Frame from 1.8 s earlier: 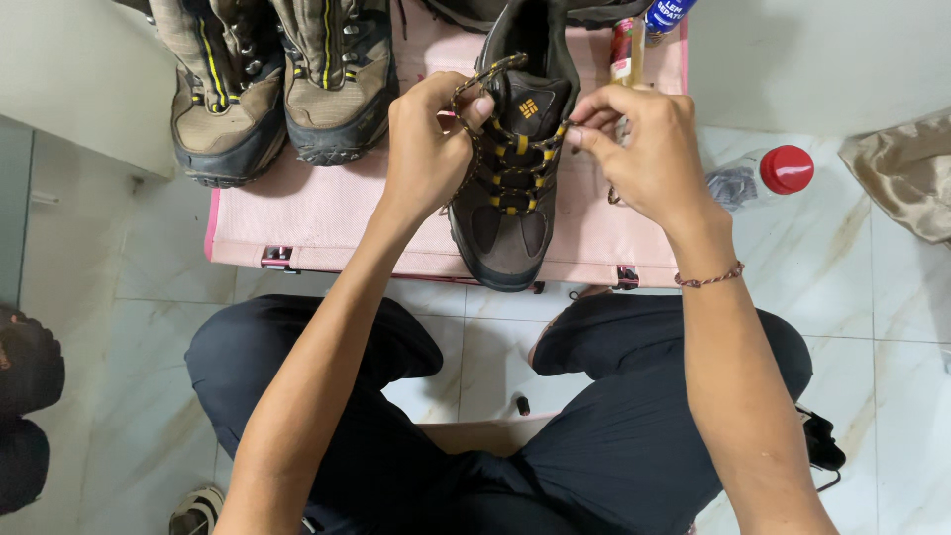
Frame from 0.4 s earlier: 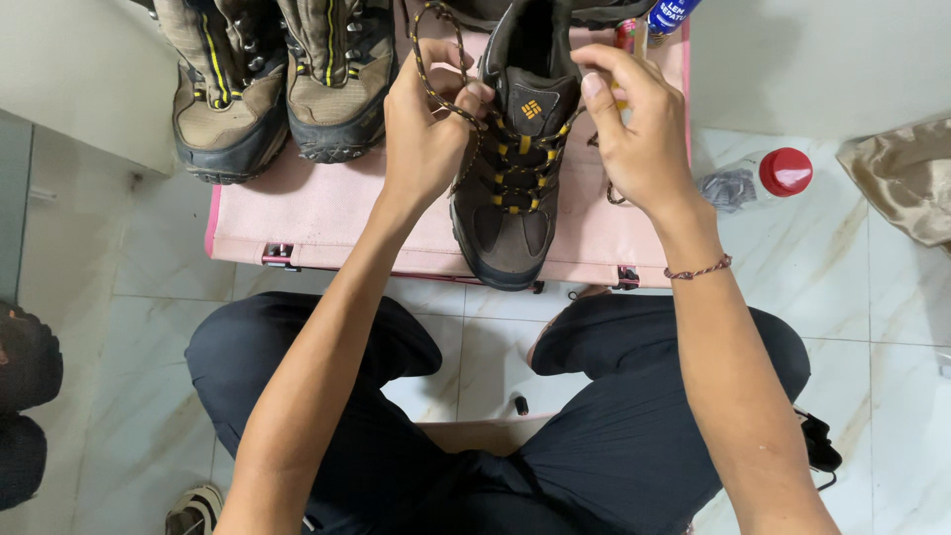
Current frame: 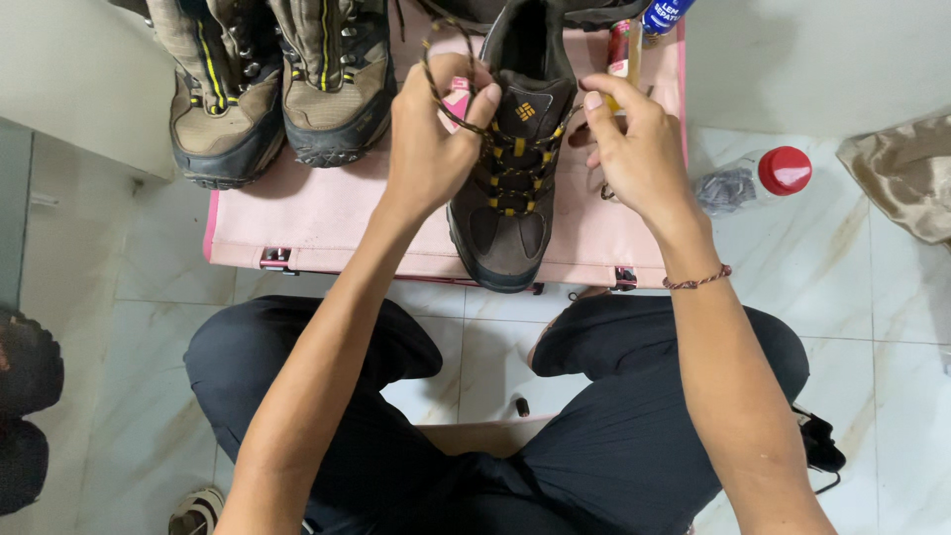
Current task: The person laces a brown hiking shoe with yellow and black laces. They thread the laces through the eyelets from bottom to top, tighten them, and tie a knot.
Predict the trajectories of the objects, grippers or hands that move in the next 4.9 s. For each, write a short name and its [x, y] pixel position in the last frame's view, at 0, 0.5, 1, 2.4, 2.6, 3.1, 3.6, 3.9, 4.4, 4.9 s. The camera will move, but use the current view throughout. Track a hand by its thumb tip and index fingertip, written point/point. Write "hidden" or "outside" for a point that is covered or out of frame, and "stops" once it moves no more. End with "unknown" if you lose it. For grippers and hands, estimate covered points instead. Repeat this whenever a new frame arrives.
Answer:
dark brown low-cut hiking shoe with yellow eyelets: [511, 156] [511, 156] [511, 156] [520, 151] [522, 151] [525, 152] [530, 151] [529, 154] [521, 151] [520, 153]
yellow and black shoelace: [517, 144] [519, 142] [503, 143] [530, 139] [533, 139] [536, 140] [545, 141] [546, 142] [547, 142] [561, 146]
left hand: [492, 92]/[485, 87] [453, 77]/[451, 84] [448, 102]/[445, 114] [493, 138]/[507, 131] [497, 127]/[531, 122] [530, 145]/[528, 158] [530, 130]/[537, 141] [536, 119]/[549, 110] [543, 113]/[542, 115] [559, 101]/[557, 106]
right hand: [592, 98]/[579, 84] [569, 109]/[586, 112] [505, 169]/[507, 199] [561, 106]/[579, 95] [562, 115]/[578, 106] [577, 118]/[579, 107] [585, 117]/[582, 102] [584, 112]/[576, 104] [570, 107]/[577, 107] [579, 121]/[585, 105]

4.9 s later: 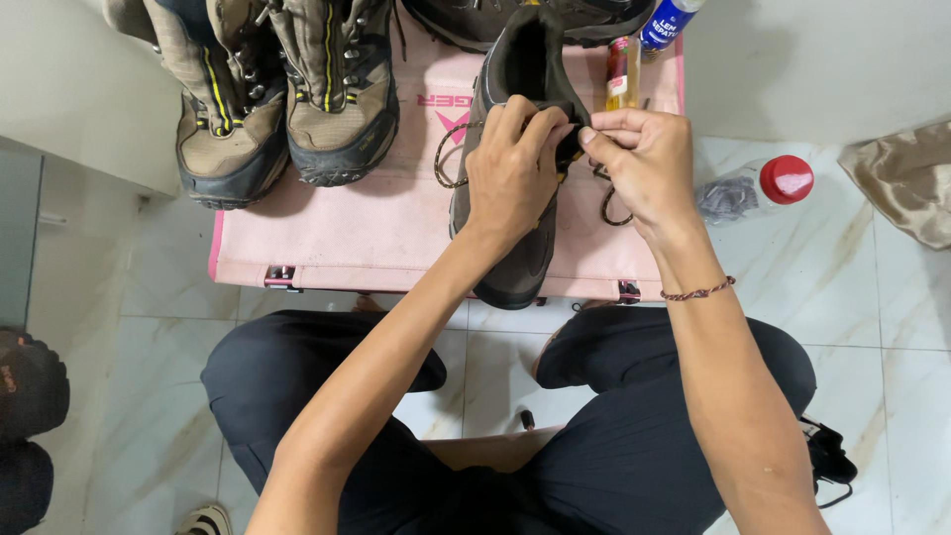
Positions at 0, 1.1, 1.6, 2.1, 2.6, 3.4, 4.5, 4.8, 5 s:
yellow and black shoelace: [562, 160] [556, 134] [566, 134] [575, 131] [562, 145] [557, 134] [530, 153] stops
left hand: [559, 117]/[557, 121] [554, 124]/[551, 105] [536, 147]/[558, 109] [546, 137]/[553, 120] [579, 108]/[603, 101] [517, 149]/[537, 87] [506, 151]/[503, 118] [501, 153]/[500, 117] [498, 146]/[500, 120]
right hand: [579, 135]/[585, 119] [574, 123]/[573, 118] [587, 115]/[581, 125] [674, 64]/[667, 86] [561, 147]/[569, 113] [806, 45]/[748, 62] [545, 102]/[538, 75] [550, 90]/[532, 101] [556, 84]/[544, 99]

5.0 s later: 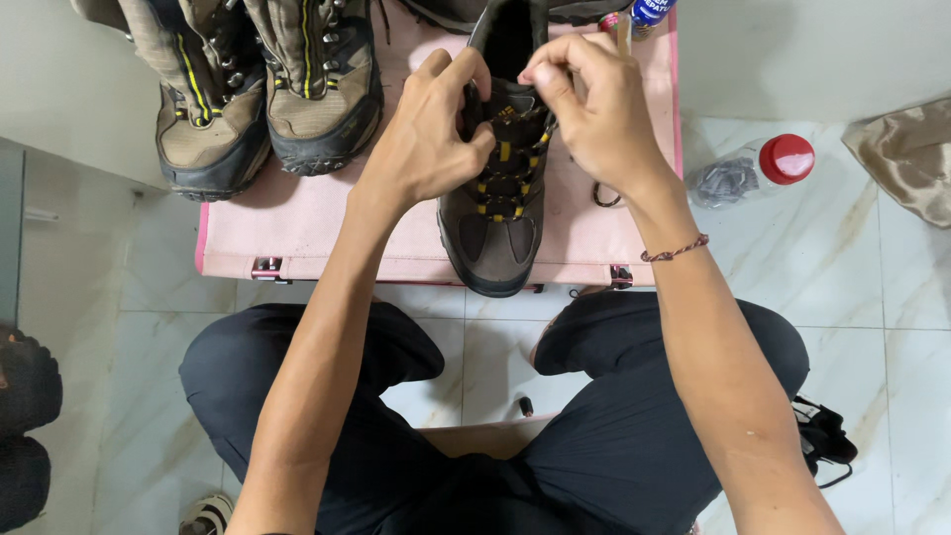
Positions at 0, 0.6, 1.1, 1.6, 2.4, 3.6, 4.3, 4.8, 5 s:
yellow and black shoelace: [517, 137] [521, 141] [533, 139] [573, 131] [532, 125] [497, 136] [488, 135] [503, 113] [502, 111]
left hand: [482, 131]/[482, 103] [473, 114]/[482, 96] [476, 111]/[483, 94] [562, 186]/[556, 173] [466, 124]/[493, 117] [466, 84]/[462, 109] [460, 90]/[470, 88] outside/[310, 8] [345, 25]/[330, 19]
right hand: [539, 65]/[527, 80] [586, 67]/[572, 67] [594, 154]/[587, 180] [589, 87]/[567, 69] [585, 101]/[604, 85] [493, 83]/[488, 83] [490, 81]/[483, 84] [530, 53]/[525, 45] [547, 45]/[548, 38]

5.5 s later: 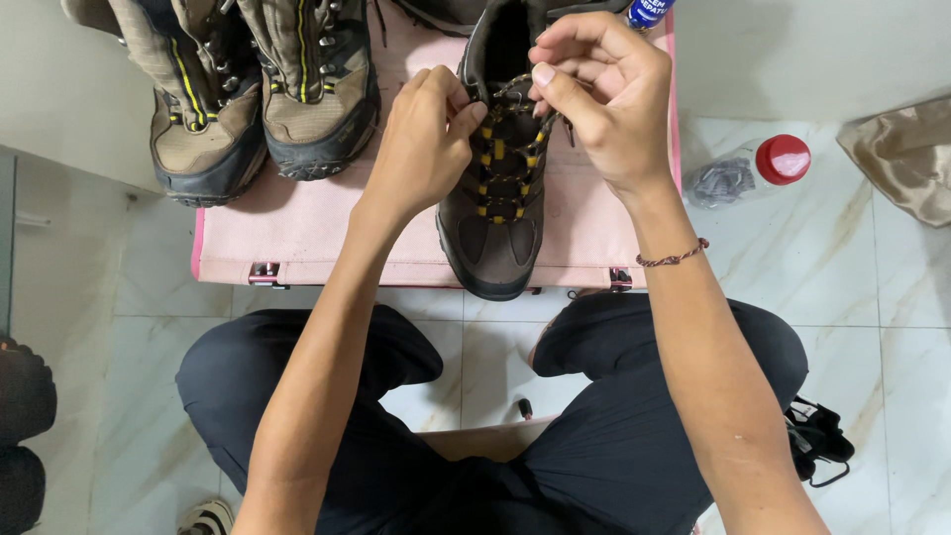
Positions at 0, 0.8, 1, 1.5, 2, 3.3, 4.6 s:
yellow and black shoelace: [507, 126] [503, 126] [502, 128] [500, 133] [508, 132] [508, 136] [510, 99]
left hand: [476, 110]/[457, 116] [471, 78]/[462, 118] [460, 70]/[458, 96] [477, 80]/[455, 83] [460, 88]/[442, 103] [473, 78]/[458, 89] [494, 80]/[519, 64]
right hand: [537, 68]/[542, 46] [527, 86]/[525, 61] [530, 81]/[520, 69] [504, 88]/[501, 87] [520, 89]/[518, 91] [558, 78]/[561, 125] [517, 98]/[513, 117]

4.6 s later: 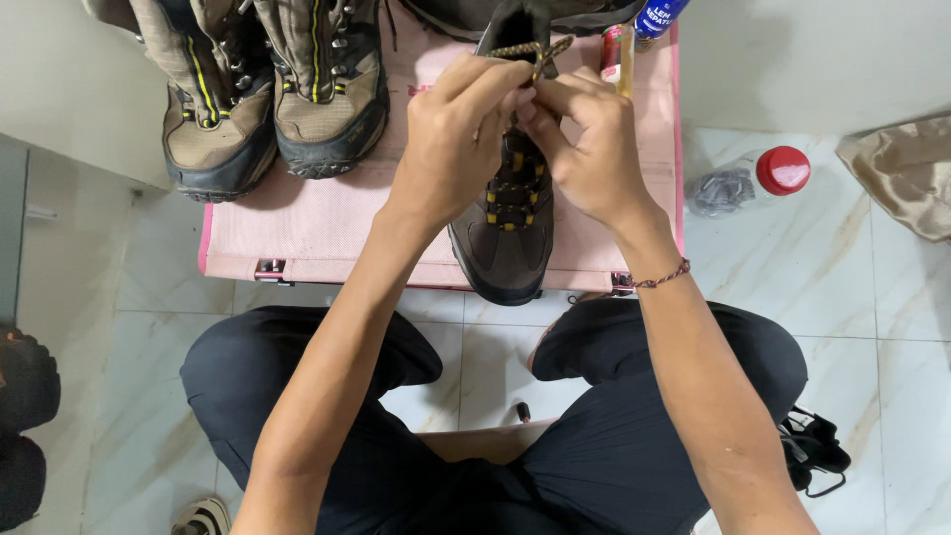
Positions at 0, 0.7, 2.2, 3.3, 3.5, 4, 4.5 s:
yellow and black shoelace: [519, 104] [516, 112] [524, 100] [517, 112] [518, 120] [519, 126] [524, 129]
left hand: [503, 85]/[528, 70] [523, 93]/[552, 78] [502, 76]/[480, 88] [418, 124]/[420, 112] [494, 104]/[508, 73] [505, 91]/[518, 96] [503, 102]/[522, 100]
right hand: [525, 102]/[520, 121] [508, 118]/[515, 130] [575, 56]/[554, 70] [638, 97]/[624, 141] [597, 88]/[613, 76] [540, 102]/[532, 85] [546, 102]/[537, 93]

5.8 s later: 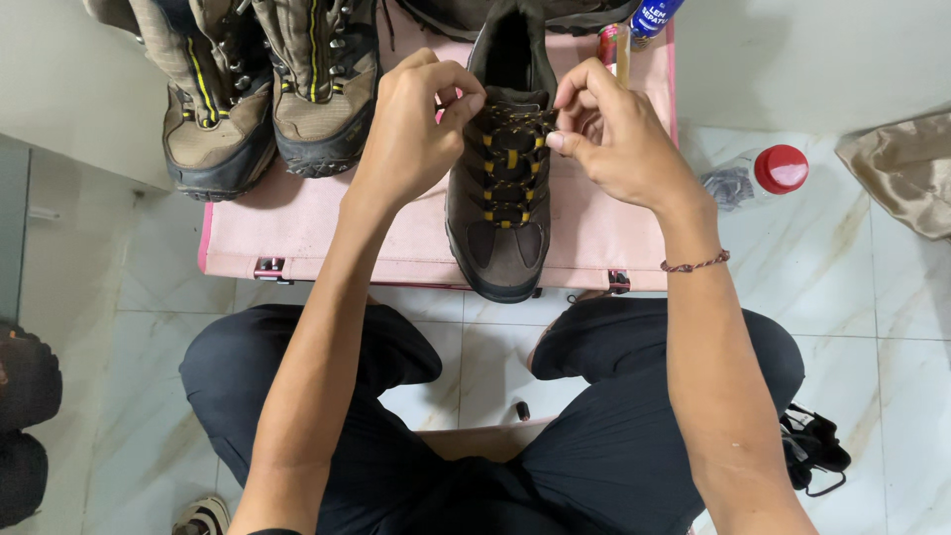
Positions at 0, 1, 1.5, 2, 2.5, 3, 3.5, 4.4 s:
left hand: [475, 101]/[483, 105] [465, 114]/[457, 123] [498, 110]/[492, 121] [519, 96]/[512, 92] [519, 97]/[515, 70] [516, 100]/[529, 92] [529, 113]/[493, 97] [516, 116]/[526, 112]
right hand: [554, 139]/[563, 111] [573, 127]/[572, 132] [567, 106]/[568, 124] [534, 96]/[529, 95] [534, 103]/[523, 80] [530, 118]/[528, 90] [530, 98]/[526, 99] [528, 97]/[532, 93]

